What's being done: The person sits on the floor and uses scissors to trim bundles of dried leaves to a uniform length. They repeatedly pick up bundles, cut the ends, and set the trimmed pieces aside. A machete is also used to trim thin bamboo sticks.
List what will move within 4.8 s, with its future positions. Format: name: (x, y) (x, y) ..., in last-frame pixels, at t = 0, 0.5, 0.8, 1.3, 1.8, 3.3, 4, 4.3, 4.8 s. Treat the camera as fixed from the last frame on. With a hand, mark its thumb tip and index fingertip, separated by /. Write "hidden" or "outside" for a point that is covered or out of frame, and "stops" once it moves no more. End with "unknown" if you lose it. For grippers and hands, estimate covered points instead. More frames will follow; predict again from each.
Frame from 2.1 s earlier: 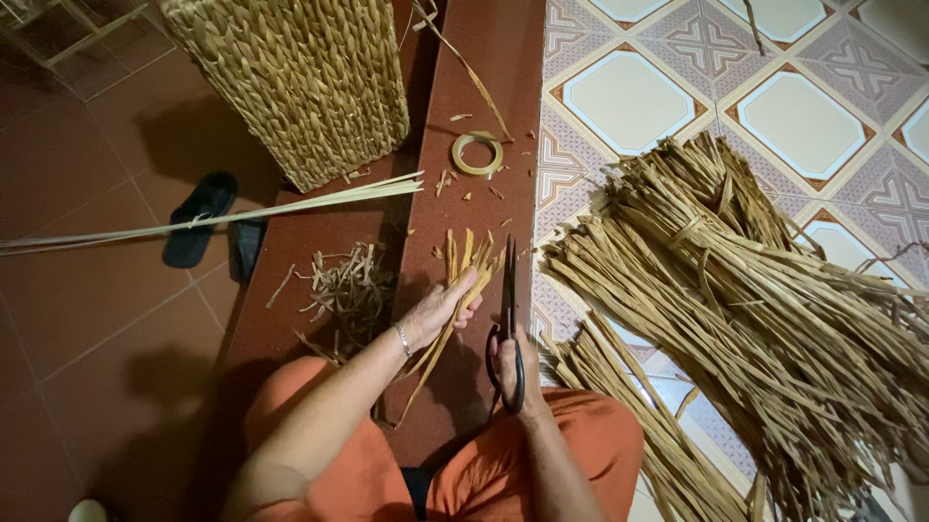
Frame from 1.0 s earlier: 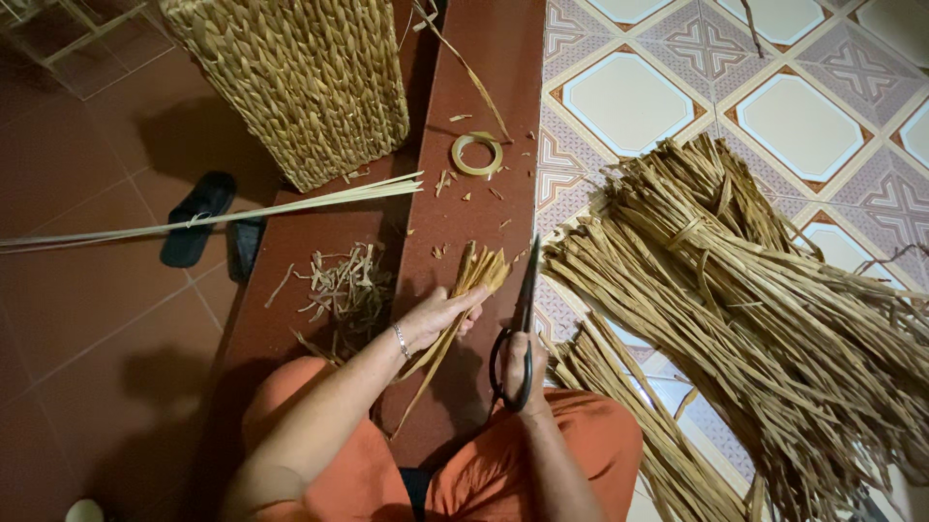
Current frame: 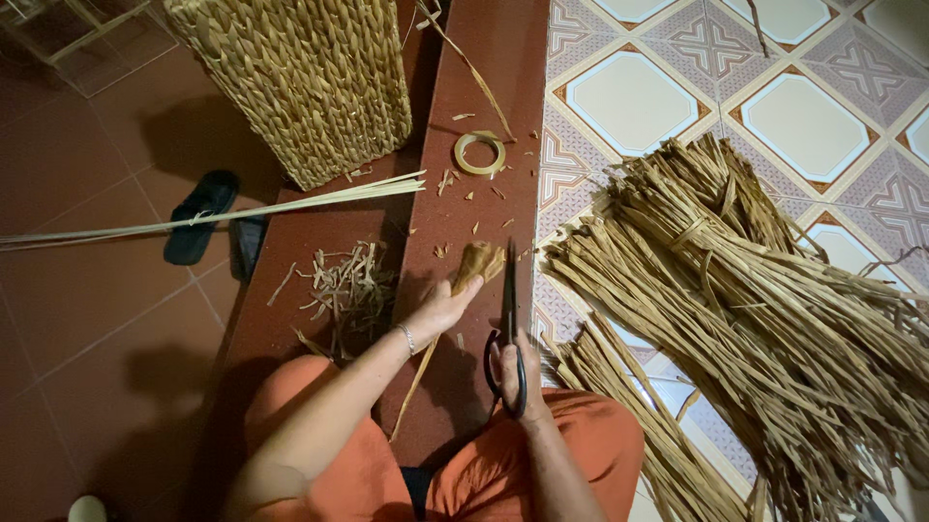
small bunch of dried leaves: (450, 307) (445, 300) (452, 302) (457, 308) (459, 308) (514, 327) outside (699, 330) (700, 344)
left hand: (481, 286)/(471, 302) (472, 286)/(448, 246) (491, 306)/(449, 252) (489, 293)/(467, 285) (493, 297)/(478, 286) (508, 316)/(496, 265) (494, 303)/(495, 285) (479, 312)/(482, 297) (485, 330)/(489, 315)
right hand: (509, 343)/(494, 324) (497, 342)/(506, 314) (511, 334)/(501, 320) (518, 335)/(500, 319) (513, 333)/(502, 326) (501, 310)/(494, 306) outside (684, 297)/(680, 288) (654, 322)/(681, 292)

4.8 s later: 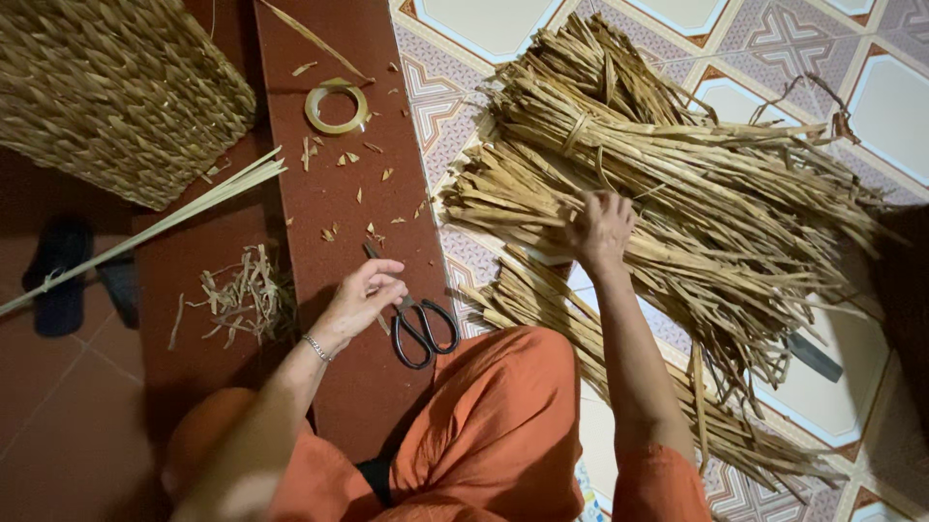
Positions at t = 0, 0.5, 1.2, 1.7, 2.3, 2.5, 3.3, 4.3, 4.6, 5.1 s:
black metal scissors: (408, 304) (408, 304) (408, 304) (408, 304) (408, 304) (408, 304) (408, 304) (414, 279) (411, 254) (393, 264)
small bunch of dried leaves: hidden hidden (612, 339) (625, 326) (589, 323) (590, 336) (90, 247) (343, 263) (350, 262) (347, 270)
left hand: (399, 287)/(401, 271) (396, 289)/(398, 276) (396, 285)/(399, 272) (404, 280)/(407, 271) (507, 295)/(506, 289) (499, 252)/(520, 260) outside (358, 219)/(357, 224) (351, 215)/(369, 229) (366, 233)/(365, 239)
right hand: (566, 228)/(582, 191) (566, 250)/(581, 235) (565, 323)/(581, 318) (573, 309)/(599, 305) (542, 290)/(544, 279) (546, 313)/(541, 288) (617, 313)/(623, 302) (421, 289)/(439, 265) (418, 260)/(418, 260) (422, 264)/(396, 257)

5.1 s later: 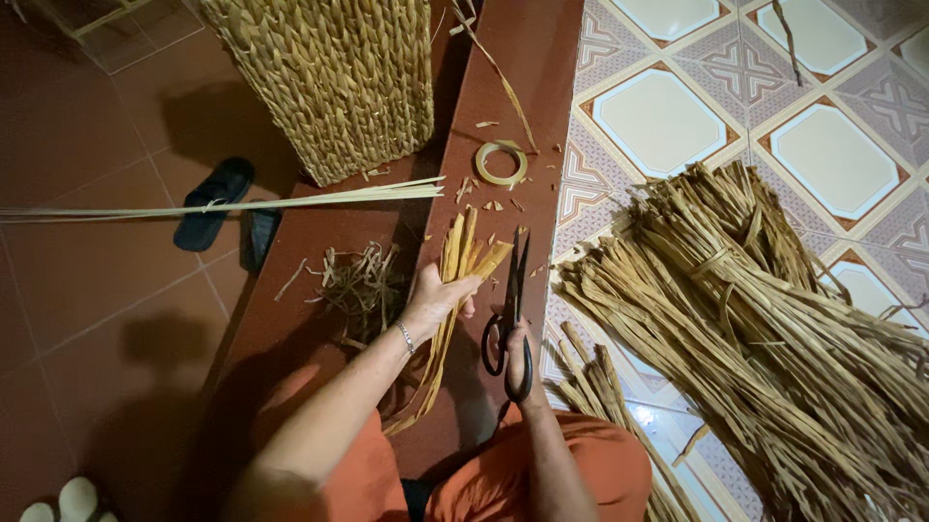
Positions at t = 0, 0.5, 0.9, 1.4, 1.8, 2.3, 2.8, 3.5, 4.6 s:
left hand: (478, 279)/(473, 283) (483, 282)/(479, 286) (485, 281)/(480, 286) (479, 279)/(471, 271) (489, 293)/(478, 278) (473, 272)/(469, 268) (479, 280)/(475, 273) (472, 266)/(471, 259) (483, 287)/(480, 283)
right hand: (521, 325)/(493, 309) (506, 330)/(492, 318) (513, 328)/(498, 325) (503, 325)/(500, 312) (502, 327)/(501, 309) (500, 329)/(492, 312) (504, 327)/(495, 319) (493, 334)/(487, 320) (514, 322)/(503, 307)

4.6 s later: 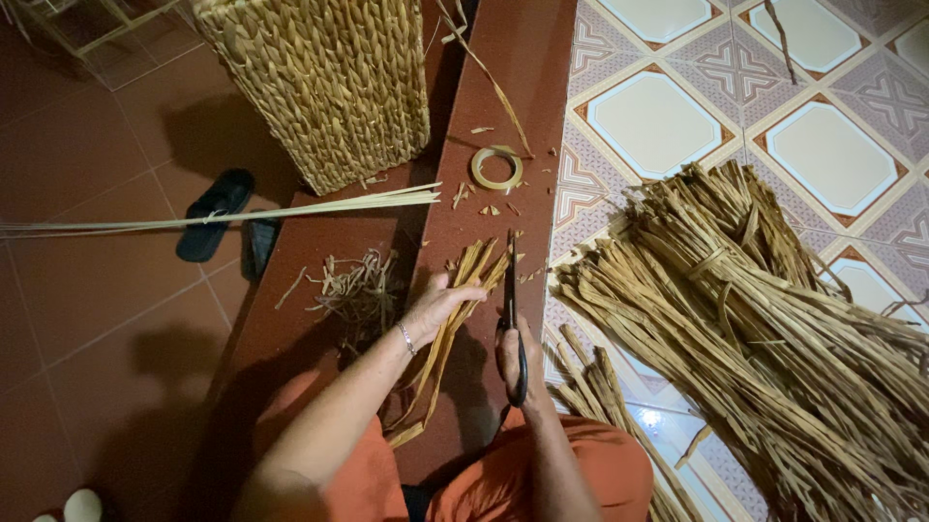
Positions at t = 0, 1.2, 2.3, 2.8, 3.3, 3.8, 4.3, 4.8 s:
black metal scissors: (512, 320) (542, 324) (528, 316) (513, 320) (524, 318) (536, 319) (555, 322) (534, 315)
small bunch of dried leaves: (453, 315) (462, 346) (454, 320) (449, 318) (452, 317) (462, 337) (467, 343) (456, 328)
left hand: (482, 292)/(479, 288) (486, 324)/(491, 287) (486, 293)/(471, 291) (481, 286)/(472, 297) (479, 290)/(477, 299) (500, 317)/(492, 301) (504, 341)/(495, 316) (490, 306)/(479, 307)
right hand: (513, 326)/(502, 311) (519, 325)/(528, 312) (529, 316)/(509, 315) (511, 326)/(501, 314) (522, 323)/(509, 319) (511, 326)/(520, 318) (528, 326)/(543, 303) (526, 315)/(515, 310)

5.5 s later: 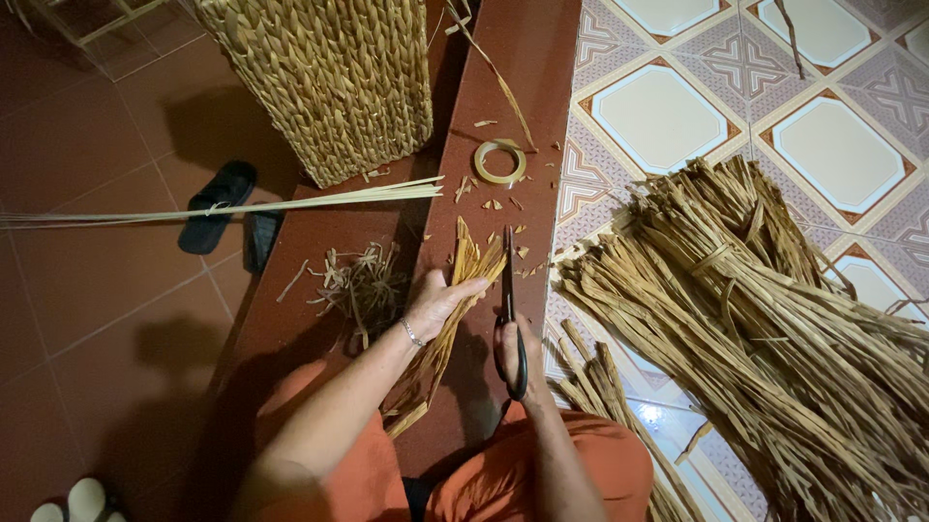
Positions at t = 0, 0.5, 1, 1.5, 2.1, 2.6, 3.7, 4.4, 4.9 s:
black metal scissors: (509, 316) (522, 310) (552, 319) (555, 313) (509, 315) stops
small bunch of dried leaves: (450, 312) (454, 316) (467, 341) (466, 334) (444, 313) stops
left hand: (484, 285)/(480, 291) (486, 288)/(482, 289) (491, 325)/(488, 295) (500, 319)/(495, 311) (481, 283)/(474, 280) (479, 281)/(482, 275) (475, 282)/(476, 278) (476, 283)/(468, 282) (477, 283)/(479, 278)
right hand: (509, 323)/(497, 315) (513, 318)/(507, 321) (516, 320)/(536, 297) (526, 317)/(538, 301) (508, 324)/(499, 312) (506, 322)/(493, 315) (511, 327)/(494, 320) (513, 330)/(493, 309) (513, 325)/(498, 324)

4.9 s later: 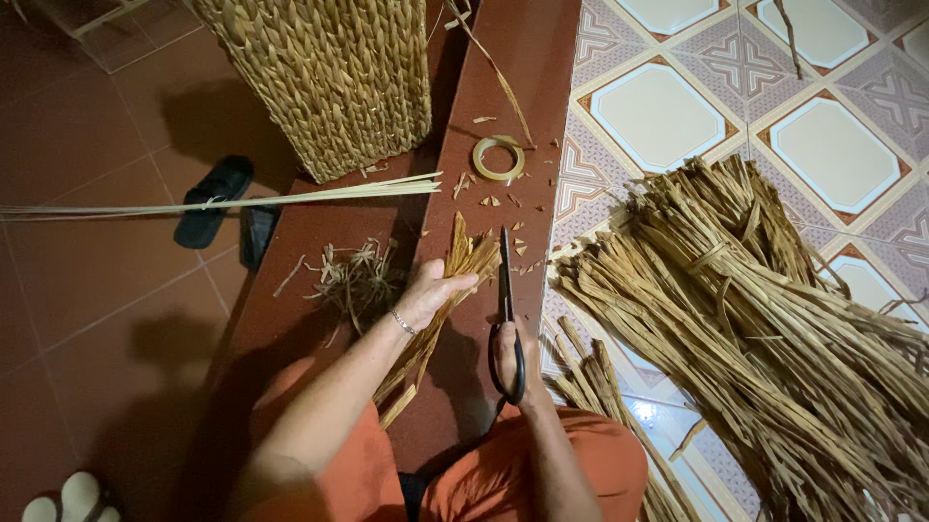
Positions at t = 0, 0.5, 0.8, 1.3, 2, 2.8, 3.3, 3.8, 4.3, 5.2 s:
black metal scissors: (507, 318) (495, 329) (491, 329) (485, 322) stops
small bunch of dried leaves: (440, 306) (444, 312) (455, 313) (474, 338) (475, 332) (474, 331) (474, 334) (481, 338) (480, 345) (526, 337)
left hand: (474, 279)/(476, 275) (479, 283)/(467, 282) (488, 295)/(477, 281) (501, 321)/(497, 311) (492, 302)/(489, 292) (492, 302)/(490, 294) (491, 302)/(489, 289) (495, 315)/(494, 303) (502, 327)/(499, 315) (490, 370)/(495, 328)
right hand: (509, 322)/(494, 321) (491, 340)/(510, 319) (491, 330)/(503, 319) (520, 310)/(509, 319) (509, 315)/(505, 309) (500, 316)/(501, 307) (499, 316)/(499, 309) (515, 310)/(515, 301) (516, 308)/(506, 301) (565, 317)/(549, 320)

